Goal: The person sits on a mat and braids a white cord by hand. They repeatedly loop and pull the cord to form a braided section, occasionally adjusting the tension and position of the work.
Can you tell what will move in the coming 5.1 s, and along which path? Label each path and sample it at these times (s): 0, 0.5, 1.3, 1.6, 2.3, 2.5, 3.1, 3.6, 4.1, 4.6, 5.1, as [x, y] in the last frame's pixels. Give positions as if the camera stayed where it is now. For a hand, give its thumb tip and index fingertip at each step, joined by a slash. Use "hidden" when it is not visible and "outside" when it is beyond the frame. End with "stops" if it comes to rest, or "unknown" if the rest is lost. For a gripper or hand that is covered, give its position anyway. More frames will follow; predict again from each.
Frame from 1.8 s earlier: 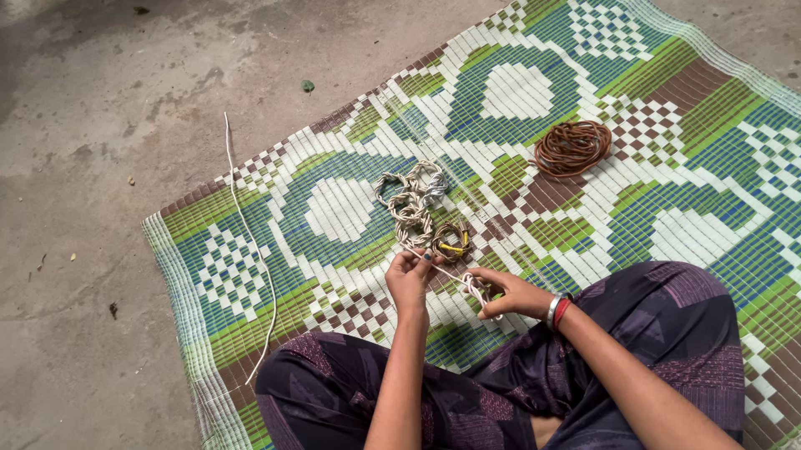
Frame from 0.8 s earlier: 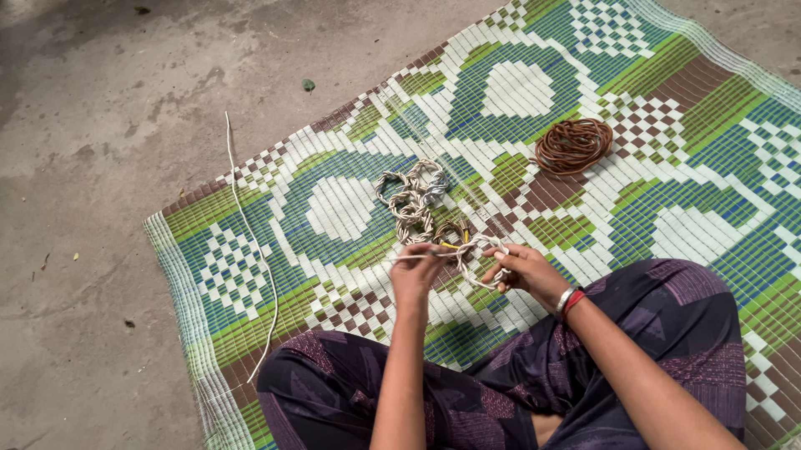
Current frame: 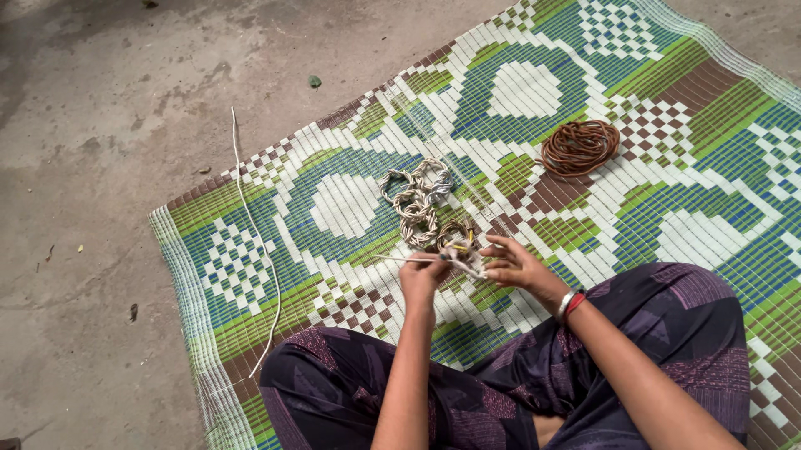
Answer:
white braided cord loop: [463, 261] [482, 262] [484, 303] [488, 302] [489, 308] [488, 305] [478, 311] [482, 308] [476, 276] [471, 288] [472, 291]
left hand: [441, 259]/[442, 259] [460, 257]/[465, 256] [471, 270]/[468, 268] [469, 273]/[462, 273] [459, 274]/[462, 267] [461, 268]/[459, 264] [423, 252]/[431, 260] [417, 245]/[437, 254] [435, 262]/[439, 259] [471, 279]/[475, 271] [468, 282]/[469, 283]
right hand: [488, 273]/[488, 238] [485, 265]/[484, 271] [485, 276]/[477, 276] [481, 278]/[475, 275] [474, 290]/[473, 286] [475, 288]/[476, 287] [472, 296]/[465, 292] [476, 288]/[467, 281] [484, 261]/[475, 253] [479, 281]/[475, 264] [483, 269]/[482, 269]

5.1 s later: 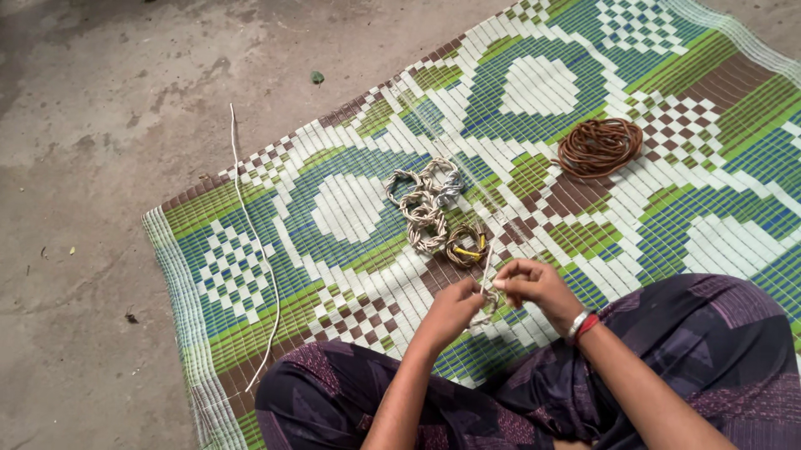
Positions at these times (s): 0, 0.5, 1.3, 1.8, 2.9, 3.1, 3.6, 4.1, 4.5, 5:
white braided cord loop: [486, 307] [486, 313] [482, 331] [483, 323] [472, 342] [469, 346] [477, 316] [481, 314] [482, 296] [487, 338]
left hand: [481, 298]/[483, 298] [487, 305]/[487, 302] [488, 304]/[486, 311] [490, 306]/[488, 306] [488, 300]/[480, 301] [484, 302]/[479, 307] [471, 298]/[478, 298] [487, 303]/[485, 299] [484, 301]/[480, 297] [495, 308]/[506, 324]
right hand: [498, 284]/[497, 284] [492, 295]/[498, 293] [498, 276]/[495, 289] [510, 263]/[501, 278] [491, 284]/[493, 294] [488, 292]/[493, 296] [499, 273]/[501, 292] [513, 261]/[502, 268] [502, 269]/[496, 273] [513, 268]/[507, 273]

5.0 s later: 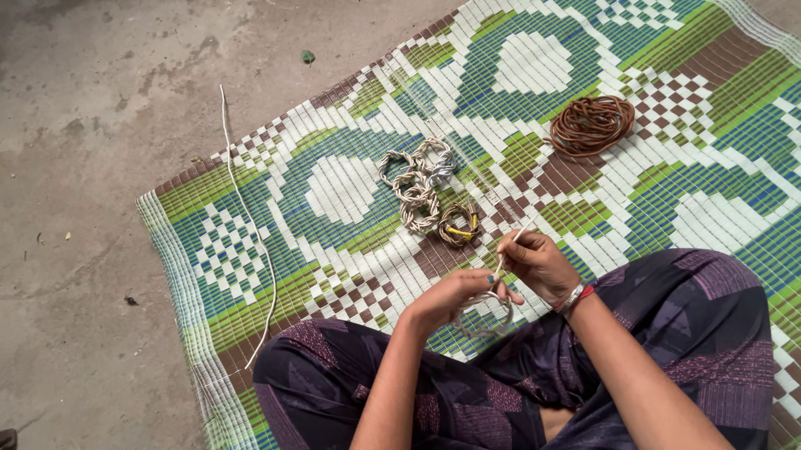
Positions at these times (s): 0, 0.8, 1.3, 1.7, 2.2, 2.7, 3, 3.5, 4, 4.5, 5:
white braided cord loop: [483, 312] [472, 305] [476, 319] [472, 310] [458, 299] [451, 307] [447, 303] [449, 296] [452, 300] [461, 289] [481, 277]
left hand: [491, 283]/[502, 298] [486, 286]/[486, 294] [493, 289]/[493, 294] [482, 279]/[476, 280] [476, 264]/[484, 271] [465, 266]/[467, 272] [464, 263]/[466, 270] [468, 253]/[466, 263] [471, 259]/[471, 268] [466, 248]/[482, 260] [478, 247]/[470, 269]
right hand: [509, 243]/[503, 249] [491, 259]/[494, 255] [495, 254]/[494, 250] [502, 242]/[499, 241] [495, 224]/[488, 227] [487, 218]/[480, 219] [482, 214]/[476, 212] [492, 200]/[483, 206] [497, 202]/[488, 207] [499, 199]/[496, 193] [482, 211]/[481, 204]

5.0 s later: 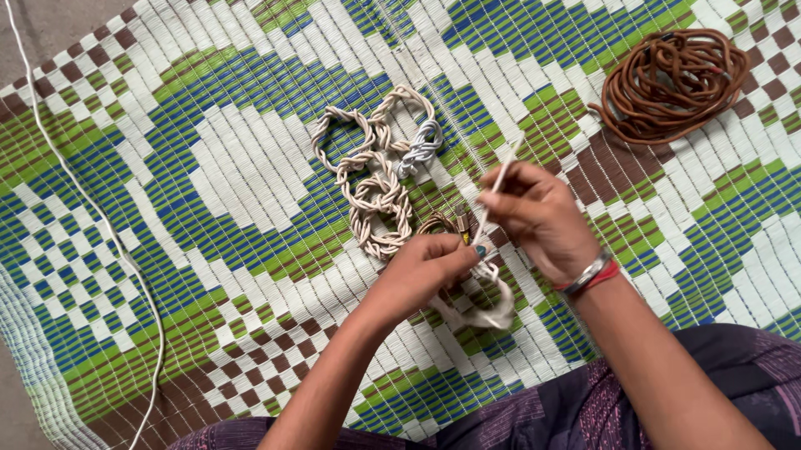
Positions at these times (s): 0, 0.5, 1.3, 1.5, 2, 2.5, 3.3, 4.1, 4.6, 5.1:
white braided cord loop: [479, 296] [455, 257] [473, 252] [477, 253] [462, 264] [473, 271] [484, 297] [473, 278] [493, 295] [483, 290]
left hand: [478, 251]/[463, 279] [472, 252]/[457, 246] [483, 253]/[465, 262] [483, 261]/[468, 264] [462, 276]/[458, 259] [438, 254]/[448, 258] [431, 266]/[424, 261] [414, 243]/[412, 241] [447, 258]/[449, 248] [430, 242]/[433, 241]
right hand: [489, 196]/[488, 179] [459, 225]/[467, 224] [472, 209]/[483, 210] [479, 207]/[485, 205] [522, 220]/[517, 226] [514, 245]/[490, 245] [492, 260]/[473, 269] [452, 313]/[461, 237] [501, 267]/[465, 270] [474, 311]/[460, 291]

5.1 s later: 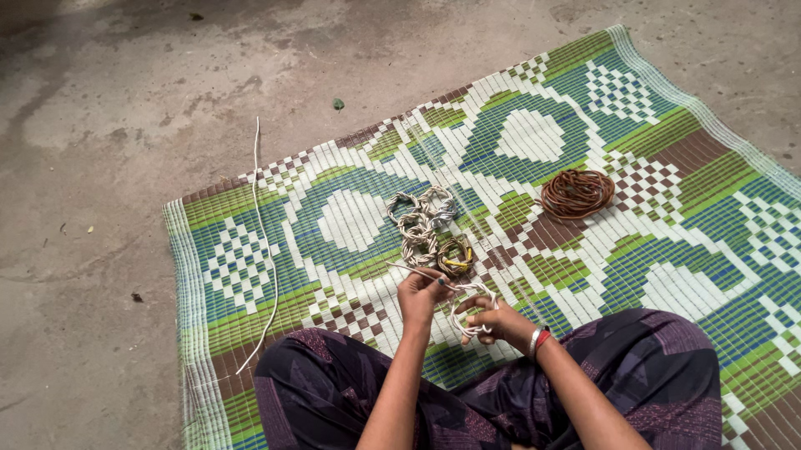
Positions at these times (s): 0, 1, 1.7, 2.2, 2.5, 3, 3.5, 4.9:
white braided cord loop: [474, 310] [476, 302] [472, 292] [465, 291] [456, 286] [421, 276] [425, 269] [493, 324]
left hand: [441, 276]/[443, 276] [405, 281]/[401, 279] [419, 284]/[418, 289] [433, 290]/[435, 278] [445, 288]/[450, 288] [403, 264]/[423, 273] [418, 263]/[429, 269] [466, 306]/[474, 303]
right hand: [468, 319]/[460, 312] [481, 295]/[478, 295] [486, 283]/[480, 292] [479, 292]/[470, 286] [476, 290]/[465, 285] [519, 285]/[507, 282] [506, 287]/[499, 287] [487, 306]/[490, 305]

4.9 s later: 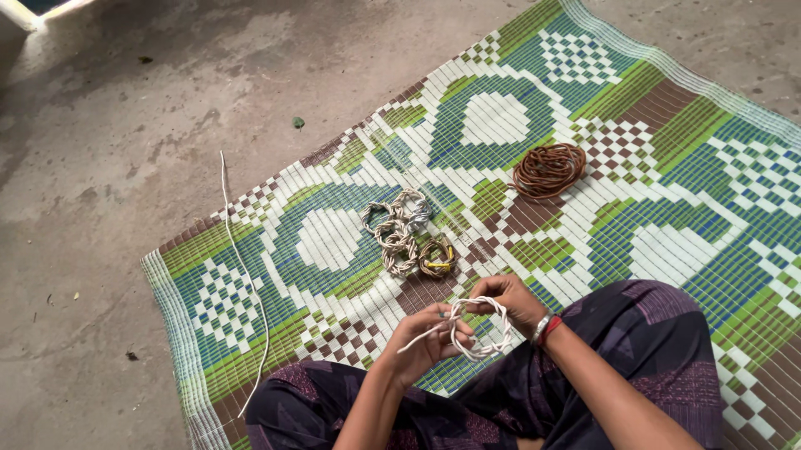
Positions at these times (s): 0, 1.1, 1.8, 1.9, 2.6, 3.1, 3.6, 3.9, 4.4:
white braided cord loop: [479, 328] [477, 311] [453, 330] [448, 340] [443, 337] [454, 331] [453, 335] [467, 346] [455, 345]
left hand: [445, 317]/[455, 311] [463, 307]/[465, 295] [438, 314]/[445, 310] [428, 314]/[435, 318] [426, 302]/[433, 316] [431, 308]/[428, 323] [436, 312]/[432, 325] [448, 319]/[450, 326] [442, 311]/[444, 323]
right hand: [472, 309]/[475, 306] [486, 268]/[490, 272] [487, 273]/[489, 272] [479, 285]/[497, 301] [442, 304]/[415, 296] [451, 299]/[440, 292] [446, 305]/[431, 303] [492, 281]/[478, 291] [472, 313]/[466, 318]

